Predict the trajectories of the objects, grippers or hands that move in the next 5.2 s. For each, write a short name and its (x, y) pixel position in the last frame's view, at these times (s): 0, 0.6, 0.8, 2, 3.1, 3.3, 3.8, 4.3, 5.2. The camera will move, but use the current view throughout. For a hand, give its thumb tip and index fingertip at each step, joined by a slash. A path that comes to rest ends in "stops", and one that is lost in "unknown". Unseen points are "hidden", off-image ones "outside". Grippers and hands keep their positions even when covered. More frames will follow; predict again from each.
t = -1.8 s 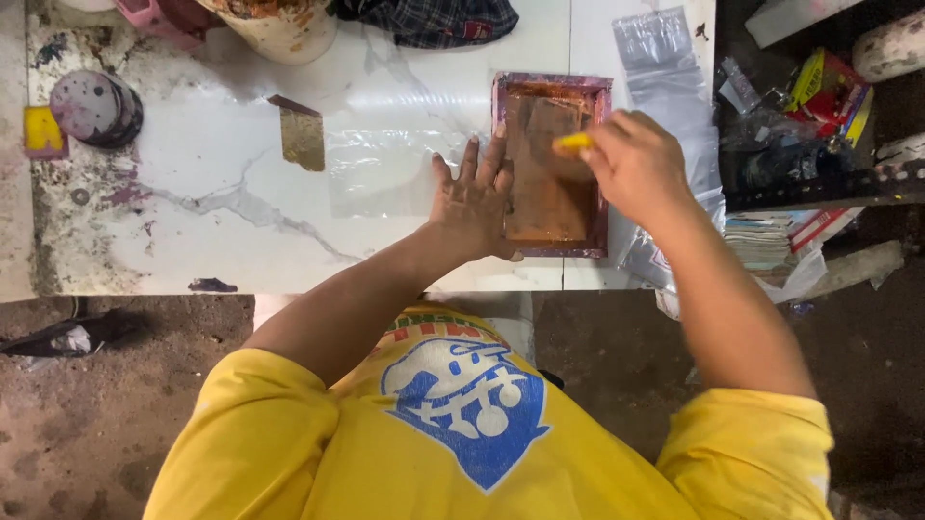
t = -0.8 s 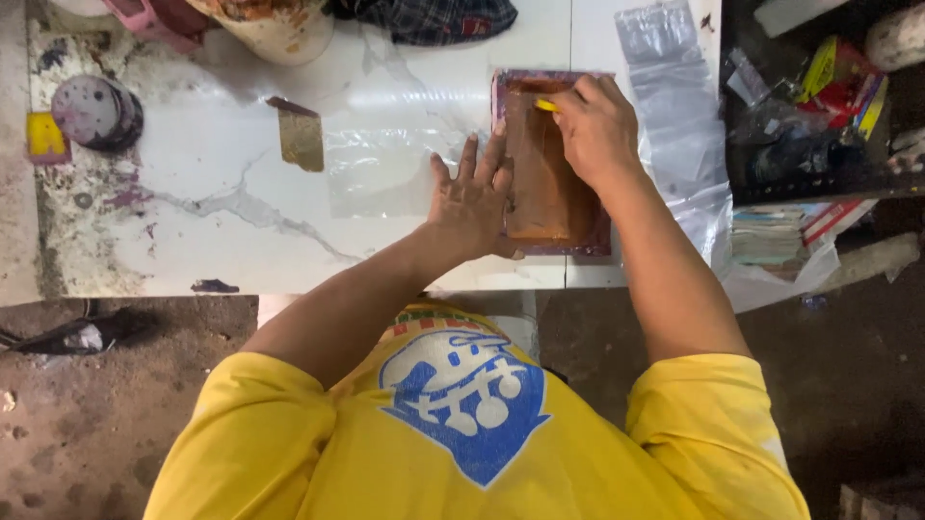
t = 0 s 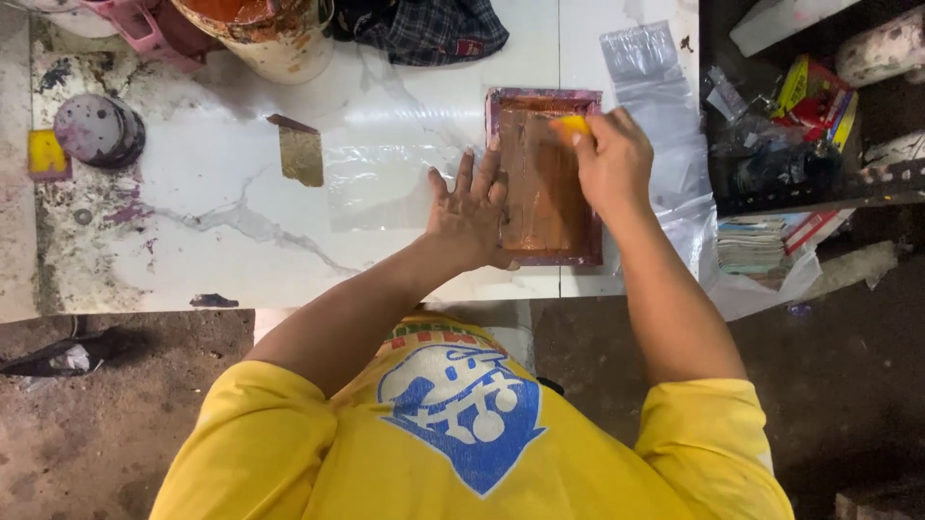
yellow squeegee: (571, 129) (546, 108) (543, 145) (544, 204) (552, 110) (541, 115) (538, 119) (536, 180) (561, 129)
left hand: (516, 268)/(501, 177) (516, 269)/(503, 174) (515, 267)/(501, 177) (513, 269)/(502, 177) (517, 268)/(504, 174) (515, 269)/(507, 163) (537, 266)/(508, 160) (540, 270)/(506, 168) (535, 270)/(509, 159)
right hand: (578, 135)/(583, 131) (559, 105)/(555, 108) (552, 146)/(552, 151) (541, 212)/(545, 209) (569, 114)/(570, 115) (553, 120)/(560, 124) (566, 119)/(565, 133) (545, 177)/(550, 181) (570, 134)/(580, 141)

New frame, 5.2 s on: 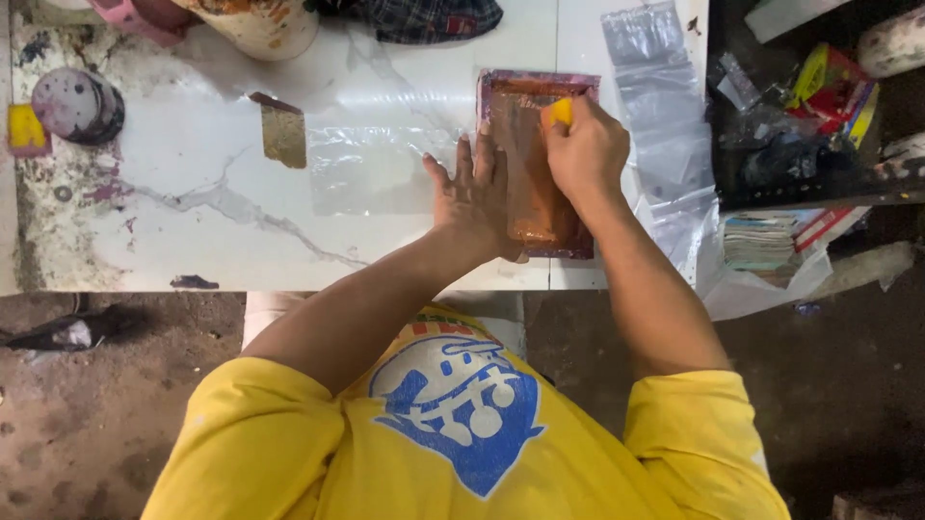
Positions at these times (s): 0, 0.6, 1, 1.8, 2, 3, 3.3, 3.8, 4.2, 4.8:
yellow squeegee: (558, 114) (543, 91) (538, 181) (576, 121) (560, 117) (534, 174) (530, 232) (558, 118) (554, 109) (531, 89)
right hand: (567, 119)/(577, 127) (557, 94)/(558, 97) (548, 183)/(554, 188) (576, 126)/(583, 124) (562, 126)/(573, 126) (541, 175)/(547, 182) (544, 237)/(546, 238) (566, 124)/(571, 116) (551, 121)/(563, 112) (548, 91)/(537, 88)

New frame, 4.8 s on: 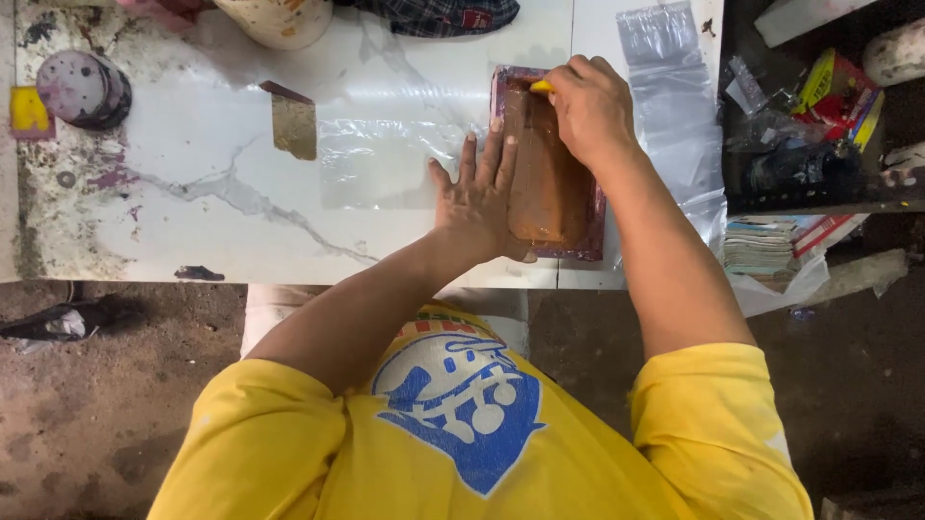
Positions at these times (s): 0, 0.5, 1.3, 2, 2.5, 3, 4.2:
yellow squeegee: (543, 87) (522, 222) (568, 113) (564, 88) (550, 197) (538, 200) (549, 108)
right hand: (560, 90)/(550, 86) (532, 221)/(536, 223) (569, 122)/(583, 125) (583, 89)/(578, 95) (562, 204)/(564, 206) (539, 208)/(545, 208) (564, 110)/(562, 113)

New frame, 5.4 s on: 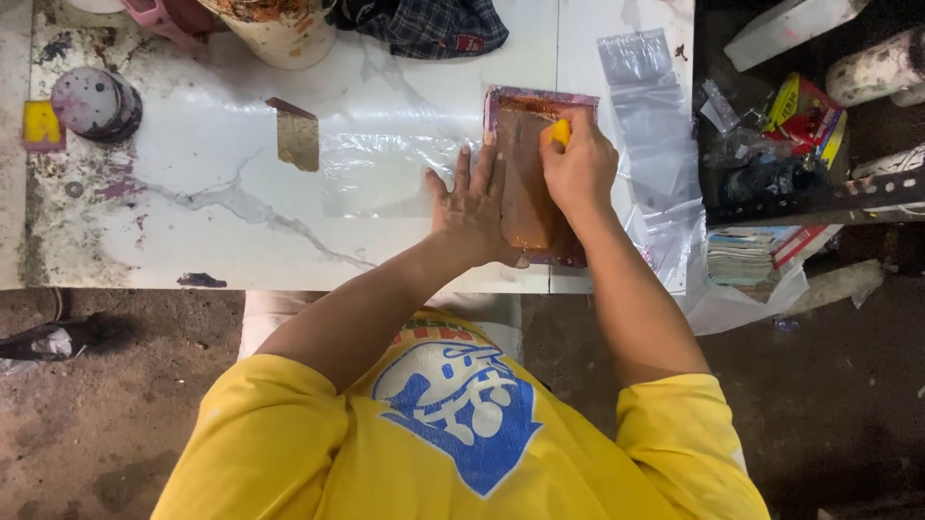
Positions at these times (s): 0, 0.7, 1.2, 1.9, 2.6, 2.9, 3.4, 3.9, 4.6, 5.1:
yellow squeegee: (558, 133) (538, 116) (532, 245) (556, 130) (538, 110) (524, 110) (518, 197) (530, 249) (576, 124) (557, 127)
right hand: (554, 142)/(565, 121) (553, 119)/(543, 120) (548, 250)/(549, 255) (555, 134)/(566, 123) (558, 120)/(553, 114) (547, 114)/(539, 120) (525, 196)/(526, 204) (539, 232)/(537, 238) (577, 130)/(588, 131) (557, 137)/(566, 138)

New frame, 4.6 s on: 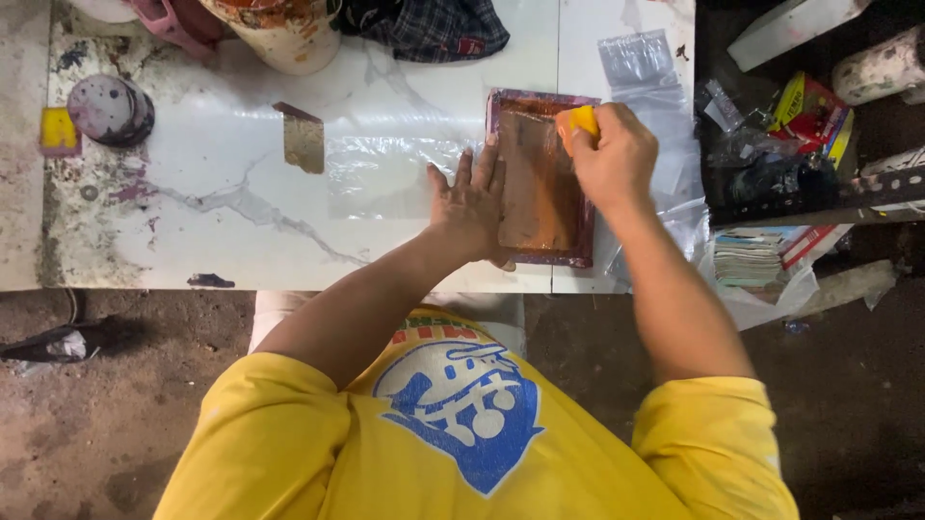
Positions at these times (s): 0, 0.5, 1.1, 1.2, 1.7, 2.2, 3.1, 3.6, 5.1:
yellow squeegee: (577, 124) (558, 128) (546, 118) (549, 132) (539, 229) (562, 133) (541, 134) (531, 241) (540, 126)
right hand: (578, 130)/(589, 130) (558, 137)/(567, 138) (559, 120)/(563, 124) (556, 138)/(562, 137) (542, 231)/(547, 218) (562, 144)/(574, 137) (556, 135)/(557, 146) (543, 243)/(541, 239) (561, 129)/(559, 143)

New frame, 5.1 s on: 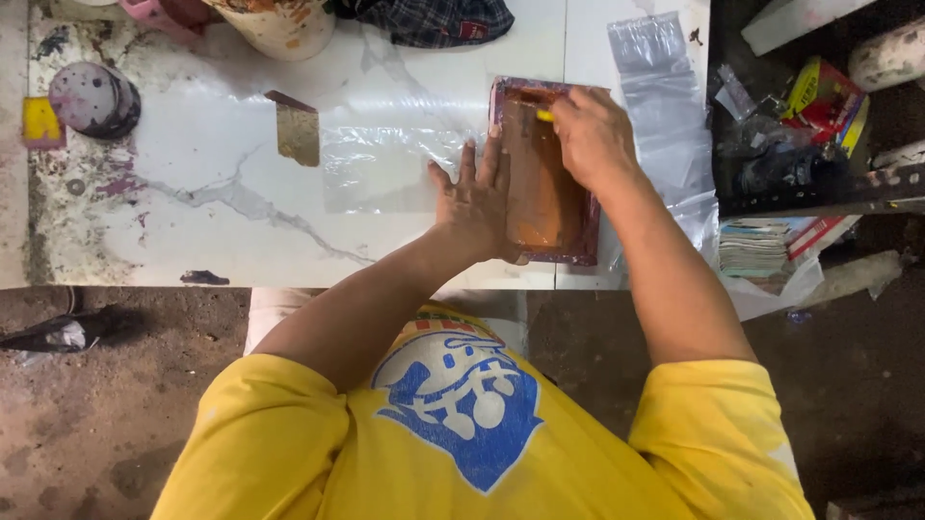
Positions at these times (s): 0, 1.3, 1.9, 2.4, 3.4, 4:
yellow squeegee: (546, 116) (551, 121) (525, 107) (513, 221) (585, 117) (560, 92)
right hand: (568, 119)/(566, 133) (559, 132)/(563, 127) (541, 108)/(529, 103) (521, 221)/(526, 222) (587, 124)/(594, 117) (572, 99)/(571, 95)

